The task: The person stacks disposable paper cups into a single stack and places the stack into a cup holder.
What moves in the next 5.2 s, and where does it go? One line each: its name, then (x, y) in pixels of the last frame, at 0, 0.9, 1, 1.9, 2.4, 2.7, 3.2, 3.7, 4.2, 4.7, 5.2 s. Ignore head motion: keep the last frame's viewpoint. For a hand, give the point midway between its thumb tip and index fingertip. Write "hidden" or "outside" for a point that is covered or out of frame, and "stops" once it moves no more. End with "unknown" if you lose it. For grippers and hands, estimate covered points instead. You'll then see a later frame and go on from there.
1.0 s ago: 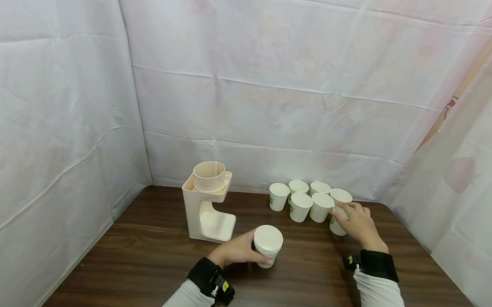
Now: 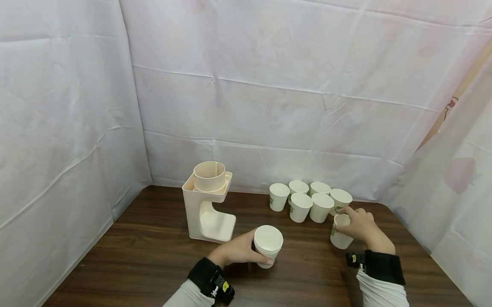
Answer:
white paper cup with green logo: (341, 232) (334, 230) (332, 227) (321, 215) (314, 213) (307, 214) (291, 218) (276, 224) (271, 232) (268, 239) (266, 242)
right hand: (338, 221) (328, 217) (327, 214) (319, 204) (312, 203) (307, 204) (291, 211) (273, 220) (263, 229) (259, 236) (257, 242)

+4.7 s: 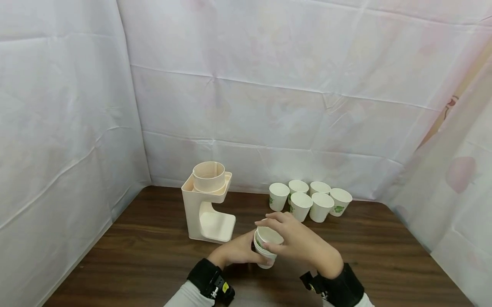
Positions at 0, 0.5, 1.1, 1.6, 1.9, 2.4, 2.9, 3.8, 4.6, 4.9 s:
white paper cup with green logo: (301, 206) (301, 206) (301, 206) (301, 206) (301, 206) (301, 206) (301, 206) (297, 205) (298, 214) (299, 218)
right hand: (259, 237) (257, 243) (257, 237) (272, 220) (286, 212) (294, 208) (296, 202) (292, 201) (291, 209) (291, 214)

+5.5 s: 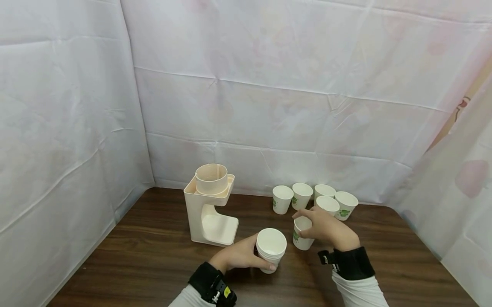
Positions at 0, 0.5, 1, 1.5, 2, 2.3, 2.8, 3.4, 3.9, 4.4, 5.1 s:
white paper cup with green logo: (303, 234) (303, 236) (306, 231) (307, 224) (299, 222) (292, 224) (281, 230) (272, 239) stops
right hand: (296, 228) (296, 229) (301, 223) (306, 215) (301, 216) (295, 219) (281, 228) (267, 240) (261, 247) (261, 244) (273, 229)

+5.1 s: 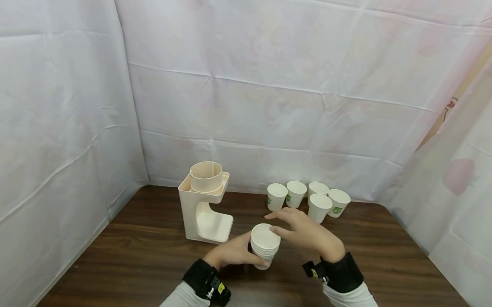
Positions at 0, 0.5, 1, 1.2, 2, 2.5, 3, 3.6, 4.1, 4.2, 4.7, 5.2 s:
white paper cup with green logo: (319, 207) (319, 207) (319, 207) (319, 207) (314, 209) (313, 209) (313, 212) (311, 221) (313, 225) (314, 225) (315, 228) (312, 230)
right hand: (268, 226) (290, 210) (308, 202) (311, 201) (312, 198) (312, 198) (312, 199) (309, 210) (309, 214) (309, 214) (308, 217) (304, 220)

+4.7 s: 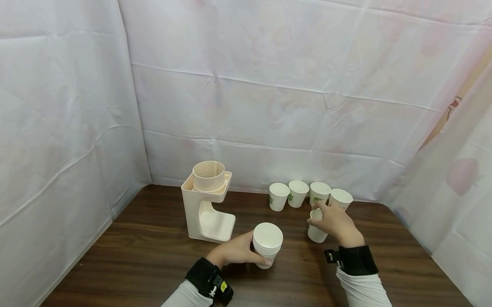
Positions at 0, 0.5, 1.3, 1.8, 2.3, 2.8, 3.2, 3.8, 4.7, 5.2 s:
white paper cup with green logo: (317, 227) (315, 228) (305, 221) (299, 216) (288, 217) (278, 221) (273, 228) (268, 235) stops
right hand: (310, 216) (306, 220) (299, 210) (296, 205) (287, 210) (272, 221) (265, 228) (258, 235) (256, 241) (258, 237)

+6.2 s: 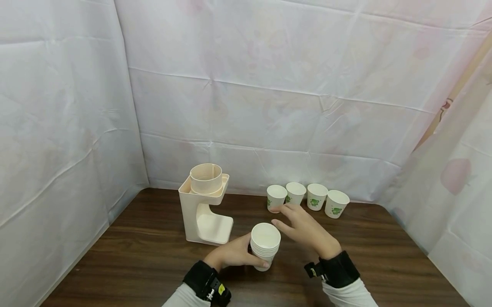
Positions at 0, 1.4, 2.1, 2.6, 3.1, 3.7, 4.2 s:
white paper cup with green logo: (276, 197) (276, 197) (274, 199) (273, 199) (273, 199) (274, 205) (274, 209)
right hand: (271, 219) (275, 203) (272, 192) (270, 190) (269, 191) (267, 196) (265, 203)

